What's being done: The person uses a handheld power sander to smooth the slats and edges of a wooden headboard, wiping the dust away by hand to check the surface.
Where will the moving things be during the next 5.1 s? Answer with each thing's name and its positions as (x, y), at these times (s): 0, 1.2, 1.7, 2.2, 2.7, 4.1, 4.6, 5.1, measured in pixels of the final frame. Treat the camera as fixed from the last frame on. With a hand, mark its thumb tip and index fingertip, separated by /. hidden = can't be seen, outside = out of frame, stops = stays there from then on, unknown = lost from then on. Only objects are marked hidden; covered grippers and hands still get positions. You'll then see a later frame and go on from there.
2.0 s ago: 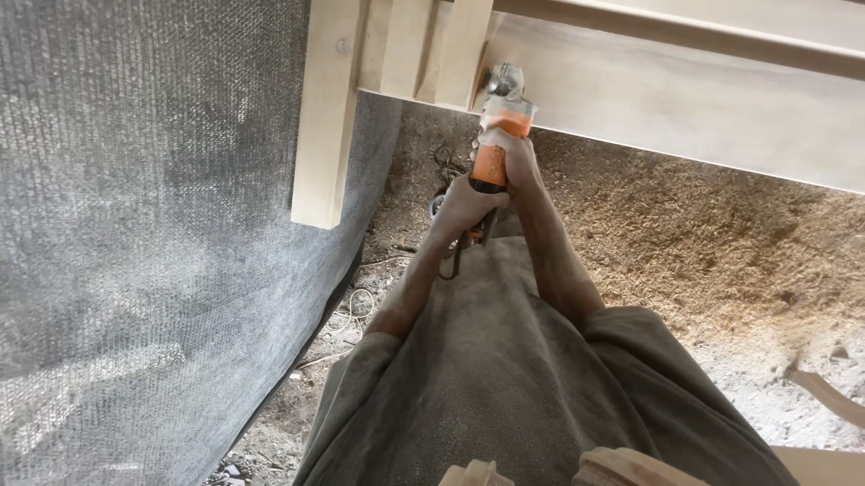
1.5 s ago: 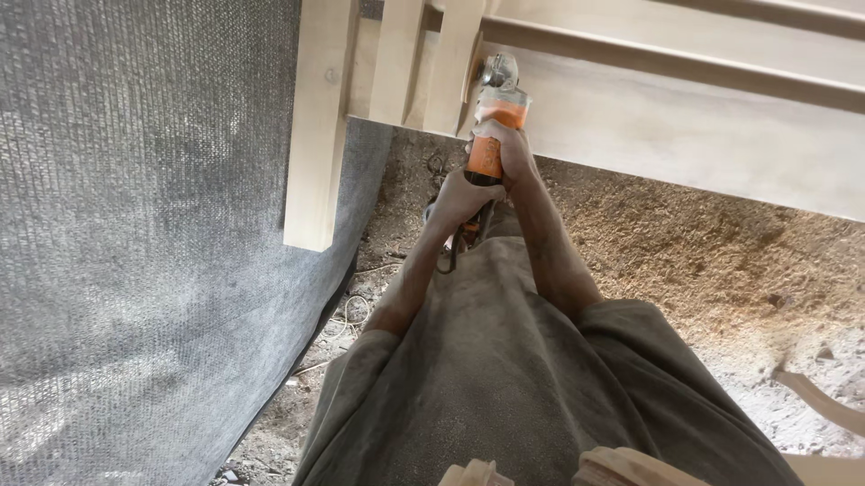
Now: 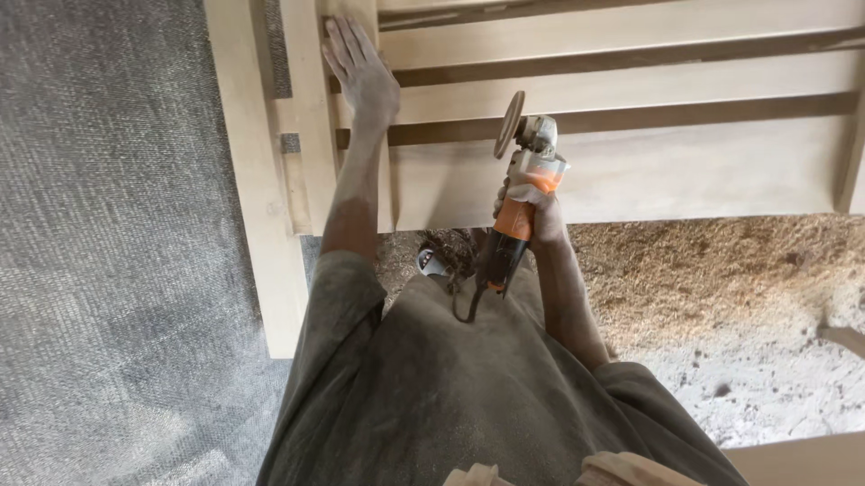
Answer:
orange and black handheld power sander: (522, 200) (469, 234) (461, 239) (459, 239) (466, 223) (465, 209) (457, 185) (469, 166)
left hand: (376, 55)/(346, 19) (484, 314)/(471, 299) (480, 316)/(467, 304) (480, 313)/(470, 307) (485, 296)/(476, 291) (484, 284)/(477, 279) (478, 259)/(469, 256) (445, 231)/(440, 225)
right hand: (515, 192)/(509, 178) (458, 233)/(454, 221) (449, 236)/(446, 228) (445, 236)/(443, 223) (453, 221)/(452, 211) (449, 206)/(449, 198) (443, 182)/(439, 167) (458, 164)/(454, 150)

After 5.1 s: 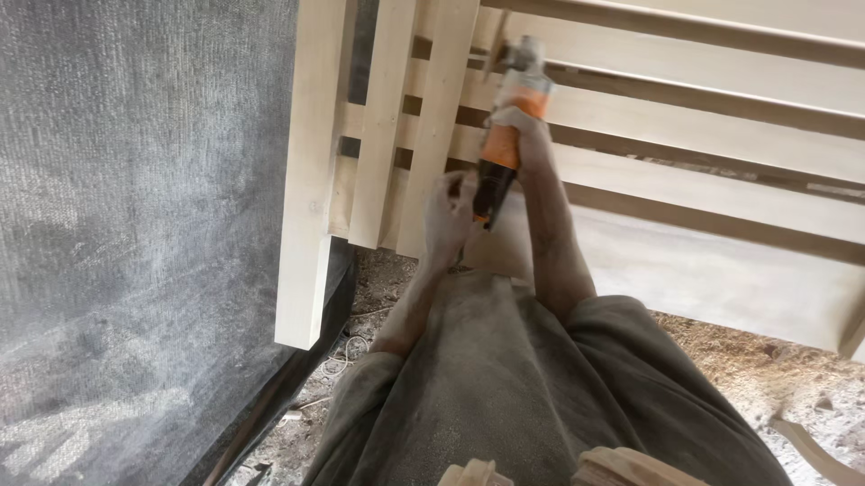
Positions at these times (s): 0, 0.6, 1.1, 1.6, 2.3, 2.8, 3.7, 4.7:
orange and black handheld power sander: (510, 121) (598, 145) (621, 149) (631, 144) (735, 225) outside outside outside
left hand: (475, 181)/(469, 180) (444, 4)/outside outside (411, 40)/outside (660, 292)/(655, 259) (840, 358)/outside outside outside
right hand: (501, 116)/(498, 106) (597, 140)/(589, 121) (615, 145)/(613, 126) (633, 143)/(624, 119) (723, 225)/(728, 208) outside outside outside

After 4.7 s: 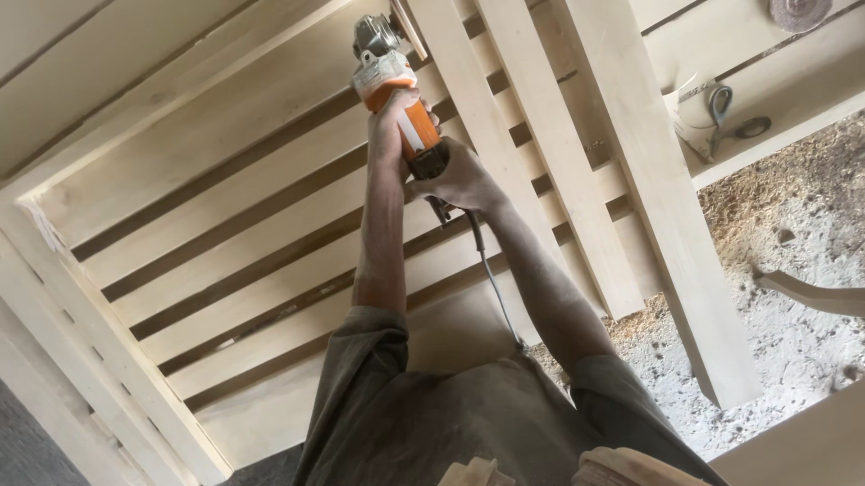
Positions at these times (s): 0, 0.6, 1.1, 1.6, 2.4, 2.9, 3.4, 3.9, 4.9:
orange and black handheld power sander: (397, 94) (361, 47) (369, 47) (379, 52) (381, 53) (380, 61) (386, 73) (389, 90) (395, 113)
left hand: (413, 93)/(417, 91) (374, 42)/(384, 48) (381, 39)/(389, 42) (390, 45)/(396, 50) (393, 49)/(398, 50) (392, 55)/(398, 59) (396, 67)/(401, 72) (399, 84)/(404, 88) (404, 105)/(409, 114)
right hand: (414, 195)/(426, 165) (385, 148)/(396, 114) (388, 145)/(404, 113) (394, 147)/(405, 119) (390, 149)/(403, 124) (393, 153)/(404, 132) (398, 163)/(410, 138) (400, 175)/(409, 151) (404, 193)/(414, 168)

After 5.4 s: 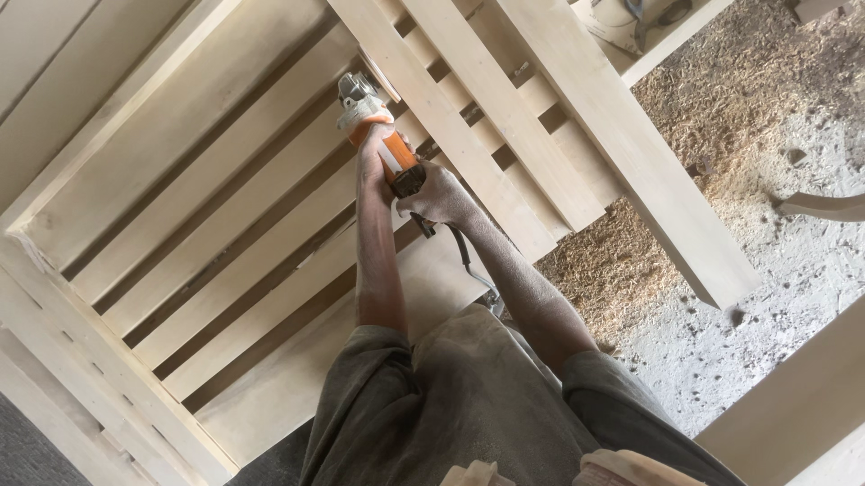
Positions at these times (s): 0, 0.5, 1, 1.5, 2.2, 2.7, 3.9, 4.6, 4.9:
orange and black handheld power sander: (378, 132) (381, 147) (386, 159) (395, 169) (408, 188) (422, 197) (461, 234) (516, 290) (558, 295)
left hand: (388, 124)/(395, 126) (389, 138)/(397, 144) (395, 151)/(402, 153) (403, 161)/(411, 167) (416, 183)/(423, 186) (430, 191)/(438, 195) (472, 230)/(476, 228) (531, 286)/(527, 277) (583, 312)/(574, 300)
right hand: (405, 209)/(411, 181) (405, 221)/(410, 196) (407, 229)/(414, 201) (418, 239)/(425, 211) (432, 257)/(440, 232) (445, 266)/(453, 239) (488, 305)/(491, 275) (536, 360)/(538, 327) (559, 358)/(567, 332)

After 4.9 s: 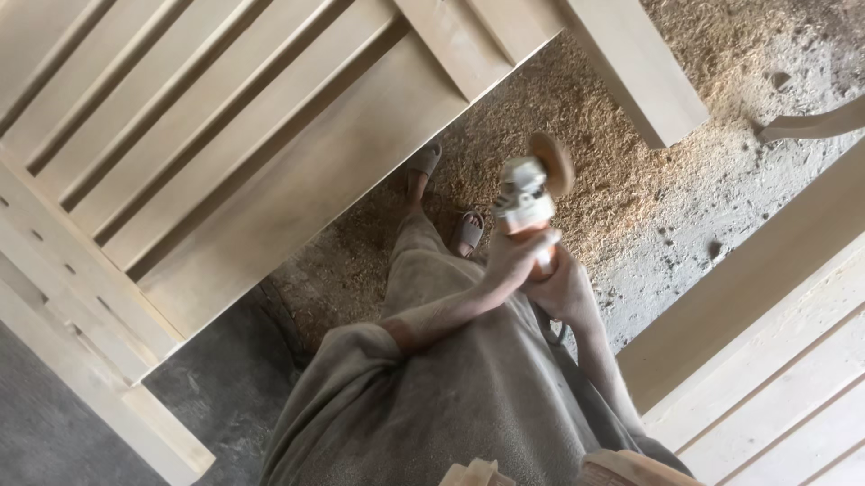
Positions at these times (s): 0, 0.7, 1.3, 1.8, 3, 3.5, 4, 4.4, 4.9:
orange and black handheld power sander: (530, 213) (627, 232) (619, 225) (502, 204) (430, 164) stops
left hand: (552, 231)/(546, 219) (481, 41)/(446, 32) (452, 57)/(430, 33) (496, 242)/(510, 219) (459, 188)/(458, 178) (460, 188)/(458, 178) (464, 187)/(461, 178) (457, 187)/(454, 177) (456, 184)/(455, 173)
right hand: (524, 279)/(535, 254) (573, 271)/(582, 250) (565, 266)/(572, 248) (495, 260)/(490, 228) (428, 224)/(451, 202) (430, 217)/(451, 200) (433, 224)/(452, 206) (429, 224)/(449, 205) (429, 215)/(450, 200)

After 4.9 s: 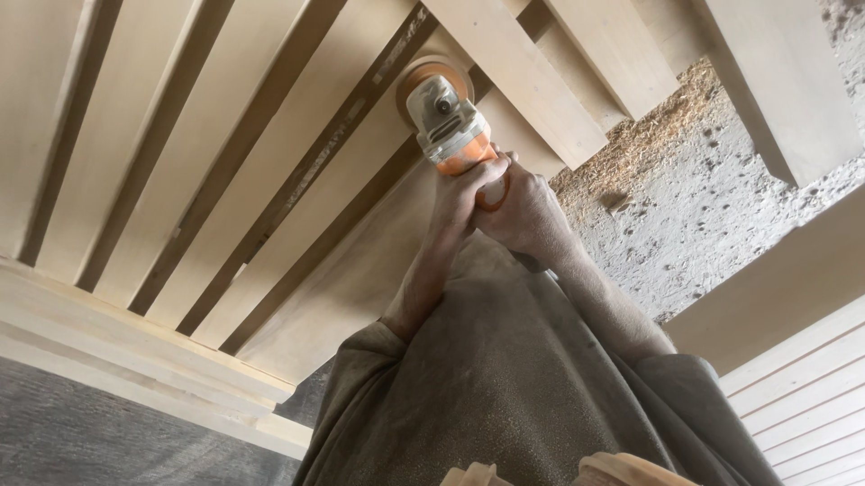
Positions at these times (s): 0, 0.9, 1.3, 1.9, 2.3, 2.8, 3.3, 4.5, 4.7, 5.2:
orange and black handheld power sander: (458, 136) (404, 171) (456, 128) (442, 171) (461, 144) (429, 174) (434, 164) (511, 141) (538, 158) (490, 172)
left hand: (497, 163)/(492, 147) (448, 188)/(445, 175) (494, 154)/(491, 140) (483, 192)/(483, 180) (504, 163)/(501, 149) (475, 187)/(474, 172) (480, 177)/(478, 161) (554, 164)/(550, 150) (577, 181)/(571, 167) (536, 198)/(532, 186)
right hand: (470, 206)/(491, 179) (438, 226)/(449, 193) (470, 199)/(487, 175) (466, 232)/(473, 186) (486, 207)/(499, 178) (473, 218)/(476, 196) (476, 212)/(481, 180) (530, 207)/(548, 191) (548, 223)/(563, 206) (522, 233)/(534, 220)

